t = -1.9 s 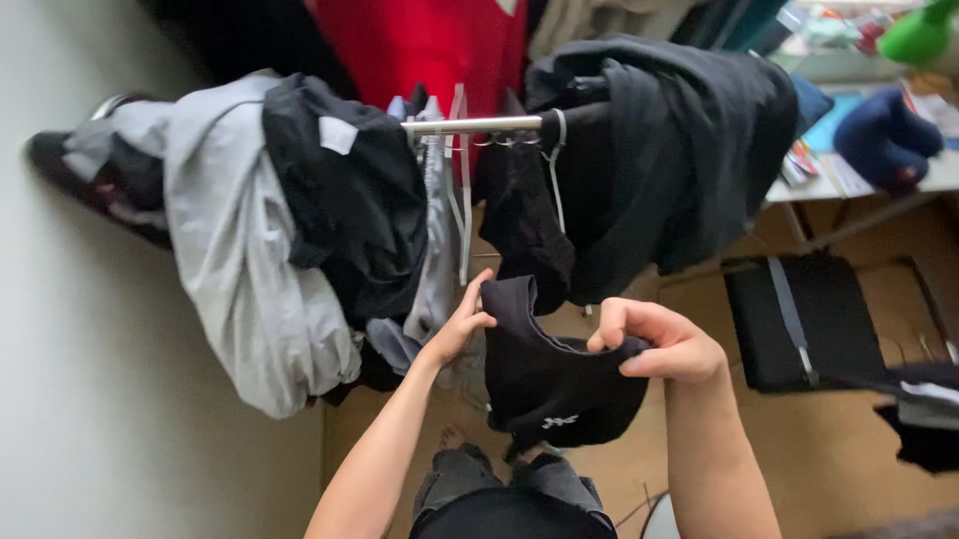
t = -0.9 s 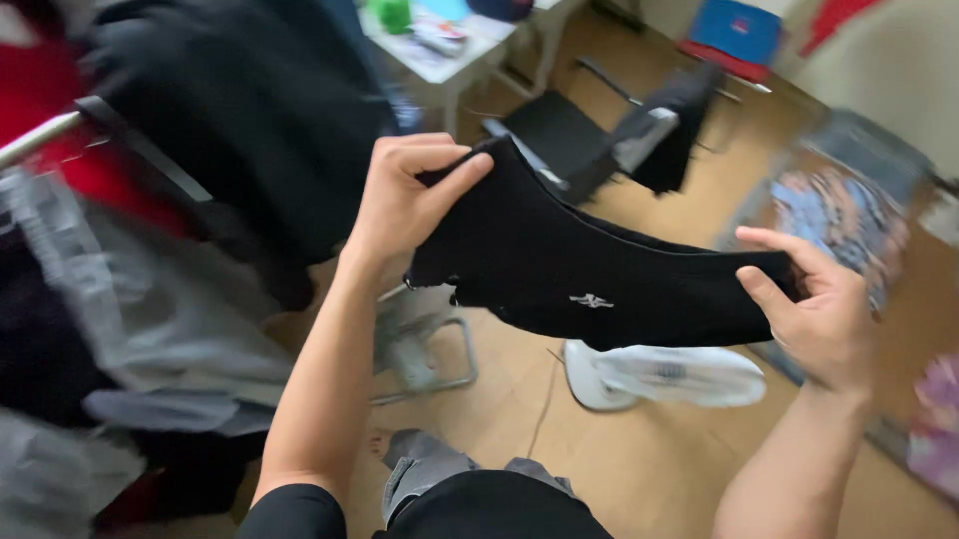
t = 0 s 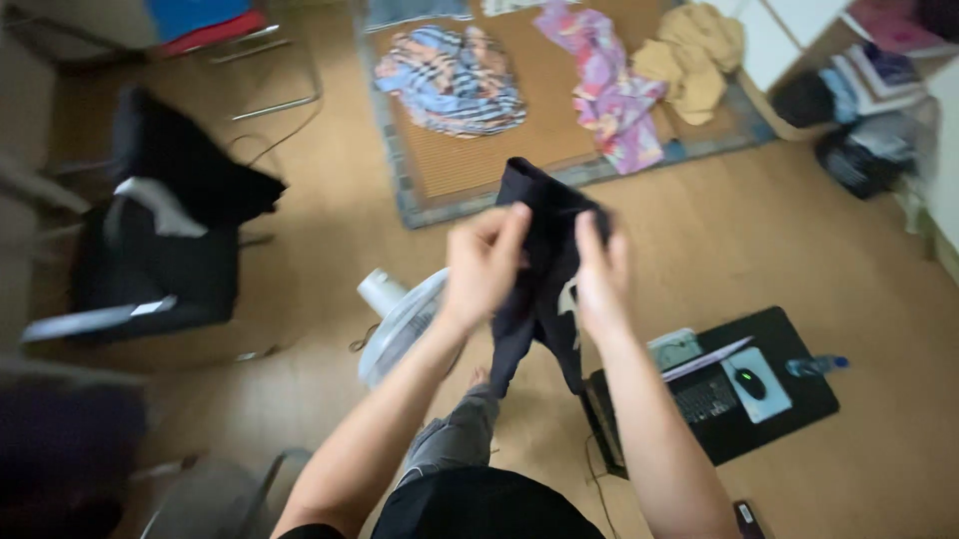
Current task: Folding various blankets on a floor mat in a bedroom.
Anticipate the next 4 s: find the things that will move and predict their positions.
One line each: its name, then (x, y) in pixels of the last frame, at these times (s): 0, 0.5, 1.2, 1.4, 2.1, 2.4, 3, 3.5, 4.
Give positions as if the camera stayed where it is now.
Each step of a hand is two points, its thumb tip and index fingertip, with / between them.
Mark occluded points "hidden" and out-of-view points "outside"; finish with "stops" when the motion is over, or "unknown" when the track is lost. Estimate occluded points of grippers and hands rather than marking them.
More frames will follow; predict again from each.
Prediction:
black garment with white print: (542, 262) (604, 140) (664, 48) (642, 35) outside outside (639, 20) (647, 25) (601, 77)
left hand: (523, 211)/(530, 237) (610, 100)/(616, 107) (615, 63)/(618, 75) (614, 30)/(632, 37) outside outside (638, 3)/(639, 7) (642, 27)/(646, 31) (601, 60)/(591, 73)
right hand: (593, 216)/(586, 207) (608, 139)/(612, 122) (739, 0)/outside (692, 17)/(685, 10) outside outside outside outside/(660, 4) (622, 68)/(615, 72)

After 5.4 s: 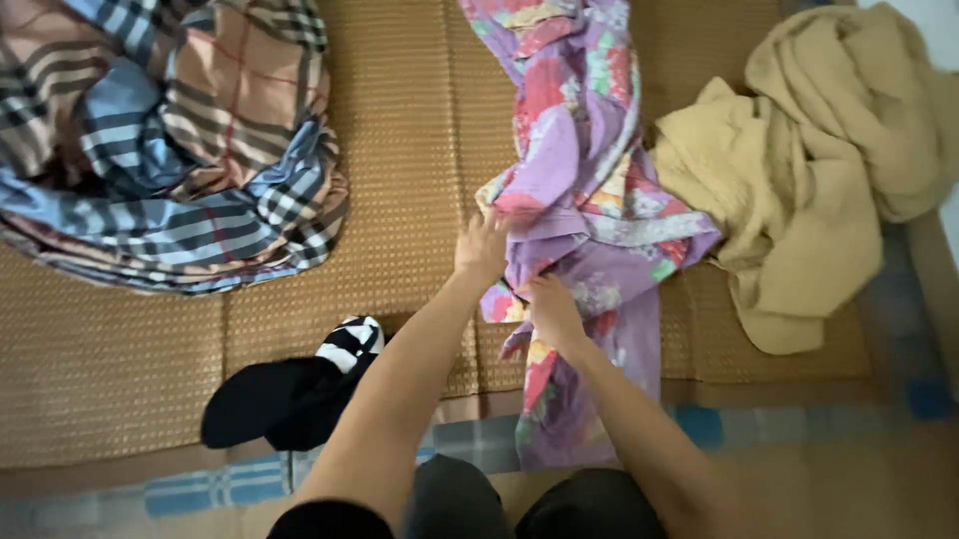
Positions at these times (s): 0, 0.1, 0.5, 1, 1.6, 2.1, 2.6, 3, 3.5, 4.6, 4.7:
purple floral blanket: (584, 210) (590, 209) (592, 184) (632, 100) (590, 47) (618, 53) (618, 22) outside outside outside outside
left hand: (493, 243)/(500, 218) (508, 240)/(519, 213) (473, 141)/(466, 147) outside outside outside outside outside outside outside outside
right hand: (529, 308)/(519, 293) (536, 301)/(525, 294) (625, 300)/(642, 275) outside outside outside outside outside outside outside outside

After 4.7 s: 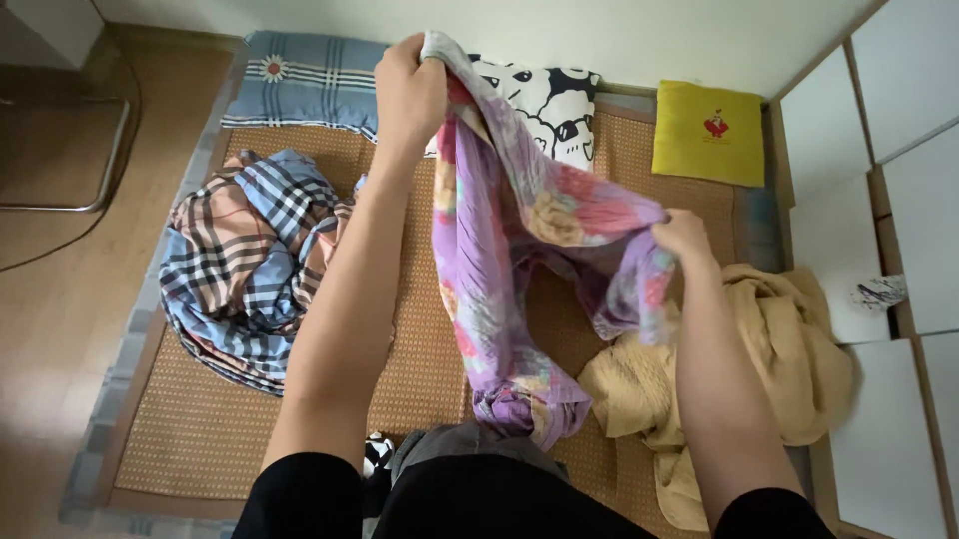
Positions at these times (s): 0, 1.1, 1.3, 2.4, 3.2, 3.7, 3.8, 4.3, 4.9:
purple floral blanket: (517, 247) (515, 280) (507, 271) (507, 280) (495, 277) (501, 277) (502, 278) (515, 278) (518, 286)
left hand: (426, 56)/(438, 60) (405, 67)/(443, 77) (386, 52)/(429, 56) (411, 47)/(441, 69) (441, 19)/(431, 50) (418, 31)/(419, 45) (424, 33)/(427, 31) (434, 18)/(433, 14) (494, 41)/(492, 20)
right hand: (661, 221)/(664, 211) (517, 240)/(523, 237) (542, 232)/(543, 231) (526, 298)/(546, 304) (502, 251)/(510, 253) (519, 208)/(522, 212) (502, 206)/(508, 203) (459, 236)/(487, 217) (484, 197)/(498, 199)

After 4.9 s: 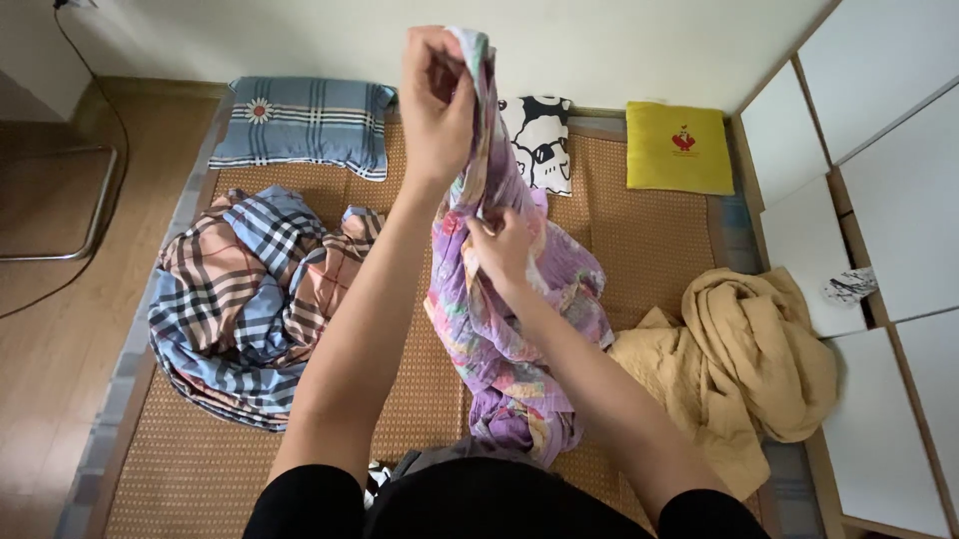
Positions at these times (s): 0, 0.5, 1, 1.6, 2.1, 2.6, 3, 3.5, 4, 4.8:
purple floral blanket: (506, 299) (508, 298) (477, 256) (476, 273) (457, 261) (459, 253) (473, 258) (508, 271) (499, 278) (487, 268)
left hand: (467, 76)/(463, 58) (457, 54)/(447, 30) (251, 23)/outside (262, 18)/(257, 9) (209, 31)/(242, 55) (212, 29)/(252, 51) (291, 100)/(280, 82) (332, 154)/(327, 146) (330, 167)/(330, 138) (294, 132)/(284, 132)
right hand: (468, 219)/(482, 221) (480, 224)/(497, 208) (585, 265)/(587, 255) (542, 365)/(541, 357) (528, 276)/(519, 288) (524, 271)/(522, 265) (633, 189)/(634, 183) (693, 167)/(690, 167) (644, 182)/(650, 187) (629, 198)/(625, 203)

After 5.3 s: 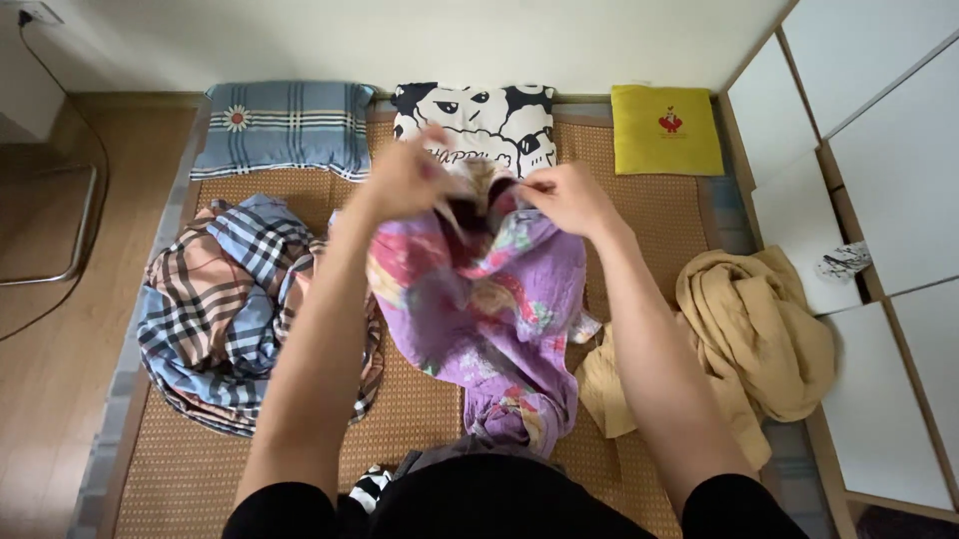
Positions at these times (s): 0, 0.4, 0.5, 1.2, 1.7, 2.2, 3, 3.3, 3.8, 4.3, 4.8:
purple floral blanket: (487, 307) (494, 323) (491, 322) (488, 310) (484, 312) (488, 292) (505, 311) (511, 310) (536, 204) (513, 298) (518, 321)
left hand: (460, 186)/(450, 149) (493, 218)/(487, 205) (470, 216)/(474, 208) (441, 187)/(450, 173) (465, 185)/(457, 175) (343, 226)/(343, 183) (389, 265)/(390, 252) (386, 230)/(371, 232) (312, 32)/(301, 30) (420, 236)/(417, 220) (374, 351)/(375, 334)
right hand: (519, 196)/(516, 194) (506, 203)/(503, 196) (511, 235)/(509, 210) (531, 234)/(551, 221) (519, 200)/(534, 207) (638, 177)/(659, 174) (634, 248)/(636, 233) (636, 254)/(637, 256) (842, 91)/(858, 79) (649, 268)/(651, 256) (630, 375)/(645, 361)

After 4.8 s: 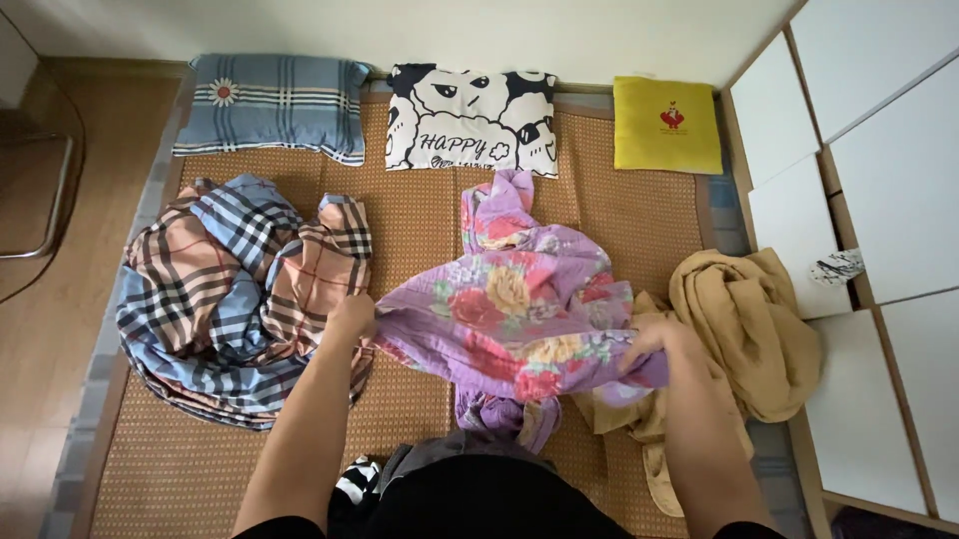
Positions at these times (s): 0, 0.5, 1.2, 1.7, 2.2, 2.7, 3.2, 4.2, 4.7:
purple floral blanket: (512, 314) (514, 316) (512, 304) (504, 316) (508, 314) (518, 285) (514, 289) (508, 309) (509, 309)
left hand: (365, 342)/(367, 324) (373, 280)/(370, 263) (422, 209)/(437, 239) (502, 219)/(517, 219) (531, 237)/(539, 247) (353, 236)/(353, 227) (398, 269)/(397, 254) (519, 223)/(531, 223) (559, 242)/(552, 220)
right hand: (623, 370)/(638, 356) (644, 310)/(642, 304) (578, 245)/(582, 255) (521, 217)/(513, 216) (527, 291)/(529, 227) (697, 199)/(694, 188) (656, 226)/(673, 219) (537, 219)/(553, 242) (531, 194)/(528, 202)

